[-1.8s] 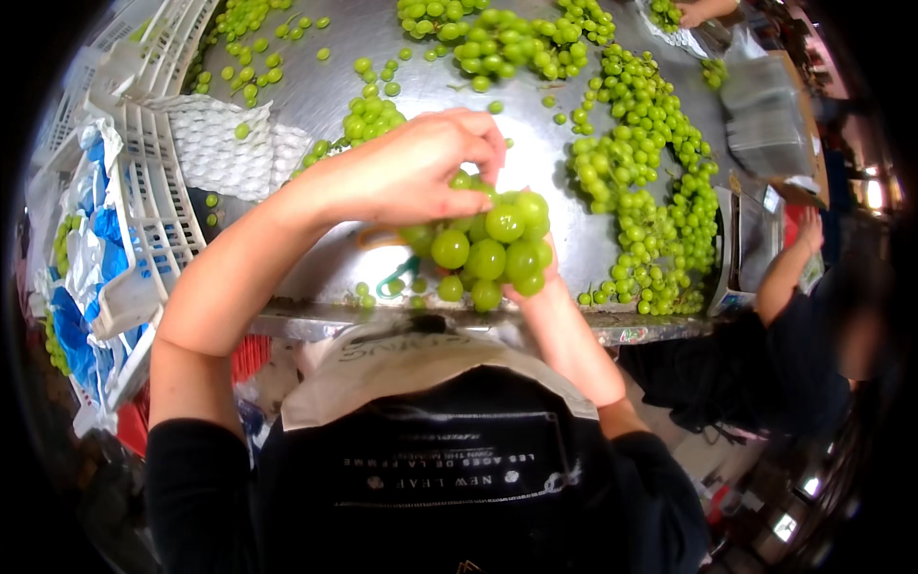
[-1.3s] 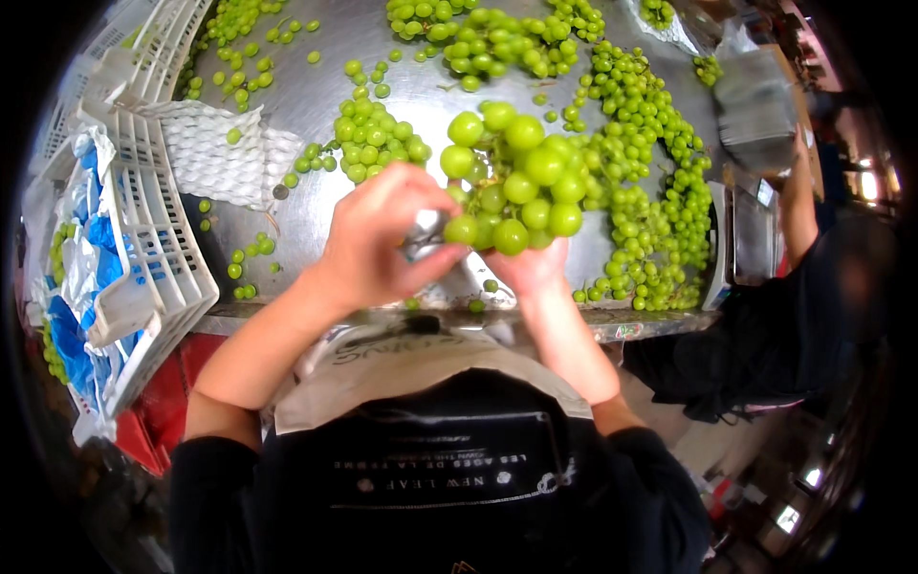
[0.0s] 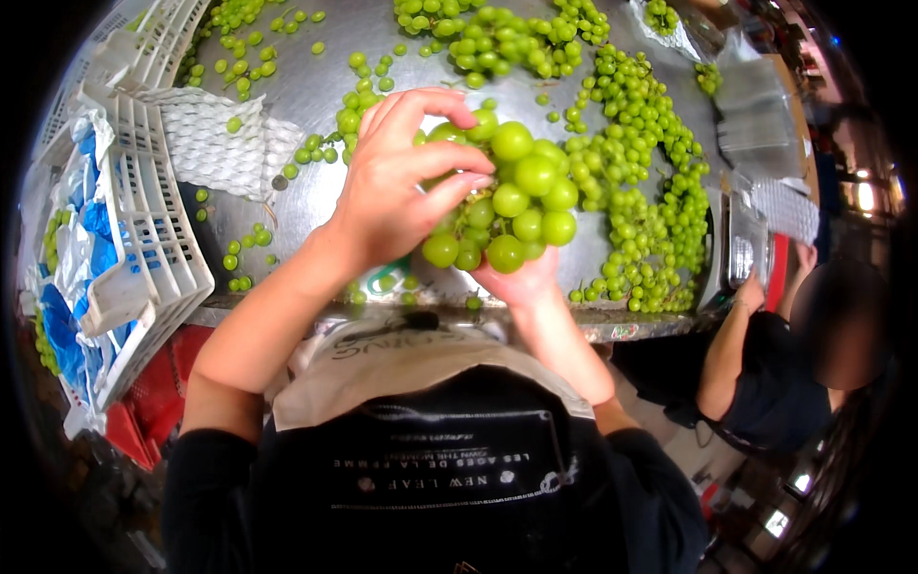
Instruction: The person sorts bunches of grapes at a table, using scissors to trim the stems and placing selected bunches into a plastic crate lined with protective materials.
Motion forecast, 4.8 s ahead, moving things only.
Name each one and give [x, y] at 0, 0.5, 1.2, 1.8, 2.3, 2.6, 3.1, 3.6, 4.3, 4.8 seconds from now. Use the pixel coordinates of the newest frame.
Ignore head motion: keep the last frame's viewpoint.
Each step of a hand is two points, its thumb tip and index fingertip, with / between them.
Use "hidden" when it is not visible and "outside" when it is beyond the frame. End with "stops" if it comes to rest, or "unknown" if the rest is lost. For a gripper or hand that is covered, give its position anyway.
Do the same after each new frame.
loose green grape bunch with brown stem: [502, 194] [466, 156] [475, 185] [509, 160] [535, 173] [532, 168] [513, 179] [520, 186] [525, 193] [532, 198]
left hand: [464, 177]/[475, 166] [397, 116]/[474, 112] [412, 130]/[499, 147] [457, 151]/[490, 170] [463, 187]/[456, 155] [475, 159]/[494, 117] [466, 161]/[481, 134] [464, 167]/[485, 151] [374, 144]/[356, 152] [379, 272]/[384, 240]
right hand: [528, 179]/[483, 157] [529, 182]/[516, 137] [572, 143]/[476, 130] [617, 183]/[554, 125] [597, 176]/[523, 137] [596, 169]/[522, 130] [592, 171]/[494, 139] [609, 182]/[532, 143] [610, 191]/[539, 151] [618, 195]/[549, 154]

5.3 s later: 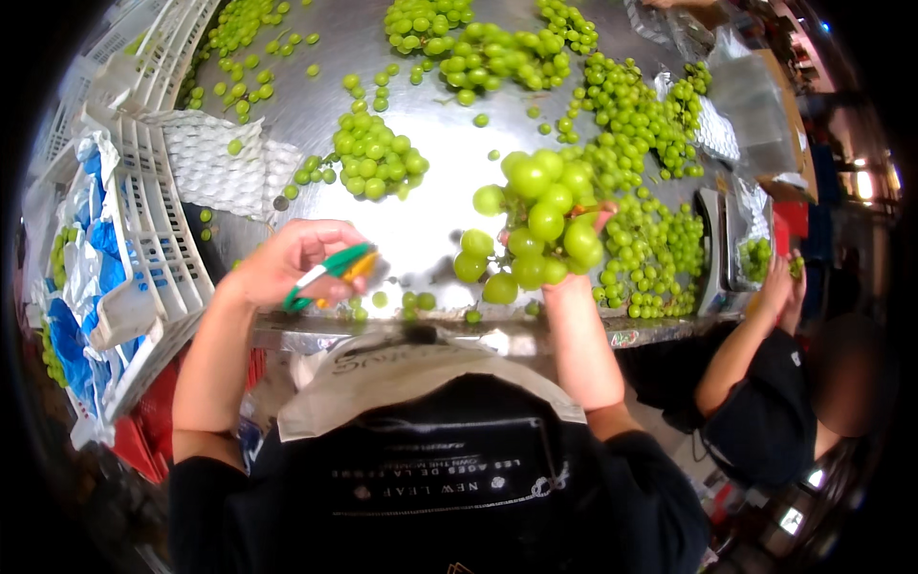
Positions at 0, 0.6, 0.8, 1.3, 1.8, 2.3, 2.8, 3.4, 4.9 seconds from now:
loose green grape bunch with brown stem: [534, 222] [521, 239] [520, 241] [522, 190] [505, 184] [514, 182] [514, 184] [529, 182] [510, 186]
scissors with green and yellow handles: [349, 267] [389, 267] [388, 267] [399, 287] [452, 254] [471, 275] [477, 275] [439, 276] [419, 262]
left hand: [353, 296]/[373, 258] [361, 311]/[402, 269] [360, 303]/[399, 263] [370, 324]/[413, 291] [417, 244]/[473, 269] [439, 276]/[484, 290] [452, 280]/[480, 320] [418, 293]/[434, 312] [409, 280]/[416, 289]
right hand: [620, 208]/[550, 169] [604, 208]/[514, 176] [604, 205]/[517, 174] [600, 181]/[528, 162] [593, 181]/[510, 149] [602, 192]/[519, 144] [606, 199]/[521, 148] [607, 193]/[538, 141] [593, 179]/[512, 139]

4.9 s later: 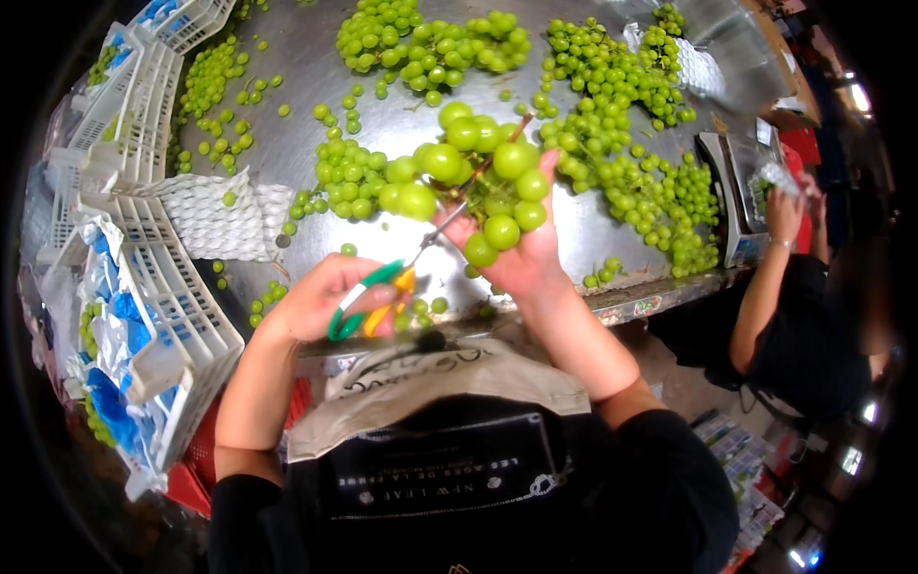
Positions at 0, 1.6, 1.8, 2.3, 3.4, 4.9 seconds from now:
loose green grape bunch with brown stem: [476, 179] [473, 171] [481, 171] [475, 176] [482, 172] [575, 163]
scissors with green and yellow handles: [402, 274] [418, 269] [400, 277] [407, 270] [436, 260] [377, 286]
left hand: [395, 293]/[407, 300] [395, 284]/[418, 302] [382, 294]/[410, 312] [384, 275]/[417, 293] [412, 261]/[453, 290] [387, 299]/[378, 294]
right hand: [561, 150]/[465, 132] [573, 161]/[489, 128] [569, 156]/[491, 133] [572, 159]/[487, 145] [567, 175]/[498, 140] [615, 168]/[590, 150]

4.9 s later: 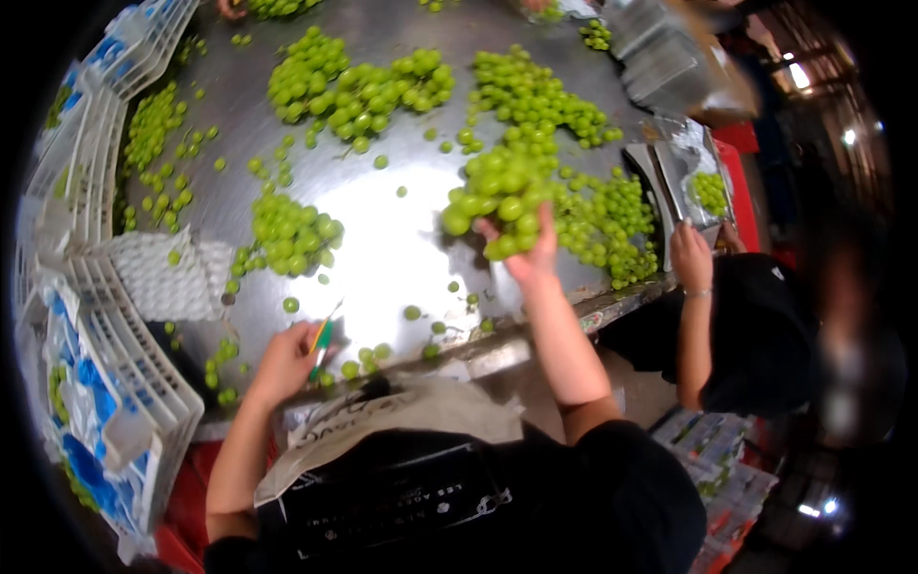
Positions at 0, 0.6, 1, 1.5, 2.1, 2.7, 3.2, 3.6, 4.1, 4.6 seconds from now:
loose green grape bunch with brown stem: [501, 198] [577, 146] [569, 147] [585, 154] [400, 267] stops
scissors with green and yellow handles: [321, 337] [334, 323] [335, 323] [339, 324] [325, 309] [369, 285] [368, 306] [370, 293] [377, 296] [342, 337]
left hand: [333, 349]/[323, 344] [340, 348]/[325, 345] [342, 347]/[328, 346] [344, 348]/[335, 344] [344, 315]/[358, 312] [376, 309]/[360, 299] [366, 308]/[396, 321] [370, 293]/[405, 303] [380, 296]/[407, 304] [349, 357]/[355, 342]
right hand: [542, 197]/[517, 181] [605, 135]/[609, 143] [598, 141]/[586, 144] [616, 150]/[600, 147] [424, 252]/[409, 244] [447, 259]/[453, 259] [392, 318]/[383, 325] [384, 287]/[359, 287] [392, 285]/[376, 292] [418, 313]/[413, 295]

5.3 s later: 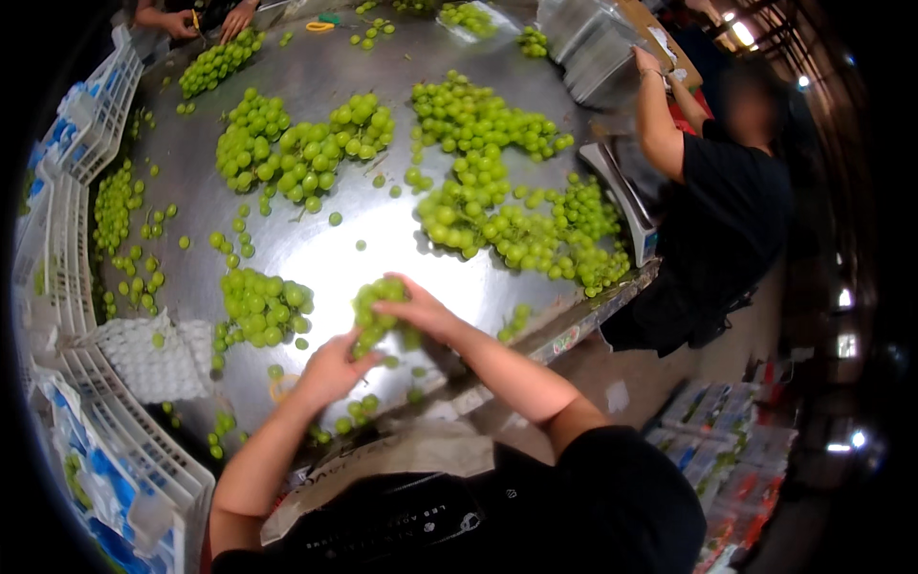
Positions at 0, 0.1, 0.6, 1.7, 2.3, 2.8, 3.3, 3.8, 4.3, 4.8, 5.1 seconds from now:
loose green grape bunch with brown stem: [383, 314] [392, 324] [543, 180] hidden hidden hidden hidden hidden hidden hidden hidden
large dense green grape bunch: [265, 307] [265, 307] [265, 307] [281, 303] [296, 321] [334, 281] [345, 258] [347, 265] [318, 299] [338, 277] [341, 277]
left hand: [384, 357]/[370, 342] [390, 361]/[372, 334] [317, 367]/[308, 325] [242, 305]/[250, 300] [252, 361]/[246, 284] [282, 339]/[303, 291] [318, 356]/[283, 340] [320, 345]/[285, 318] [321, 375]/[278, 274] [324, 351]/[277, 310] [303, 339]/[281, 321]
right hand: [378, 304]/[380, 279] [390, 294]/[377, 287] [564, 153]/[570, 155] [299, 301]/[282, 268] [370, 246]/[295, 311] [417, 281]/[338, 222] [457, 230]/[363, 199] [458, 241]/[361, 208] [417, 357]/[372, 178] [418, 259]/[332, 231] [413, 264]/[332, 235]

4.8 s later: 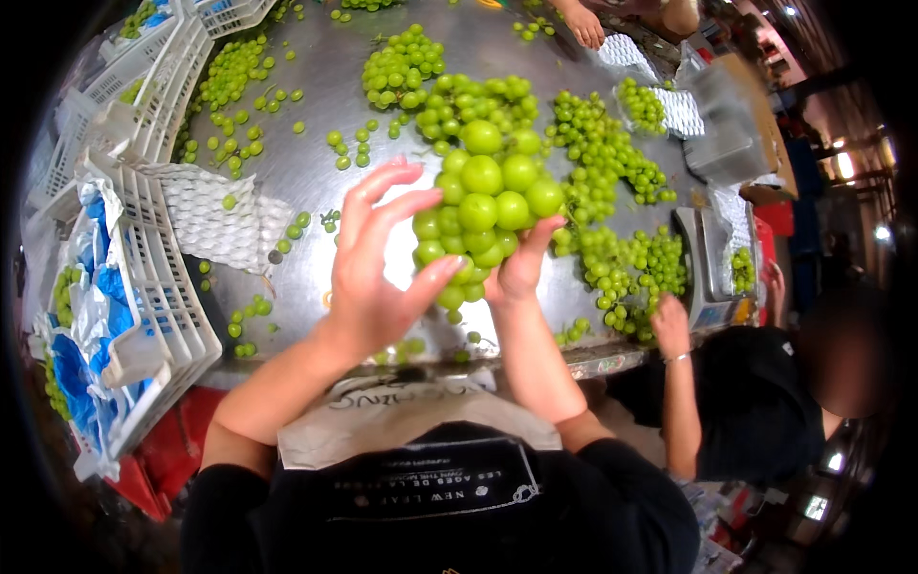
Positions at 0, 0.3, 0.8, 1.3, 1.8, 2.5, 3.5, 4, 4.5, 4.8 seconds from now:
large dense green grape bunch: [482, 205] [482, 208] [466, 221] [472, 213] [460, 225] [464, 208] [446, 227] [469, 201] stops
left hand: [448, 260]/[436, 199] [432, 241]/[428, 213] [435, 243]/[424, 220] [428, 231]/[415, 212] [436, 245]/[423, 220] [421, 213]/[407, 204] [415, 245]/[406, 223] [423, 204]/[411, 194] [429, 215]/[409, 198] [431, 222]/[416, 200]
right hand: [564, 219]/[487, 167] [558, 222]/[481, 172] [551, 218]/[457, 176] [536, 246]/[489, 178] [542, 205]/[444, 173] [520, 227]/[494, 178] [514, 195]/[436, 178] [508, 233]/[515, 188] [516, 225]/[497, 181] [519, 222]/[501, 180]

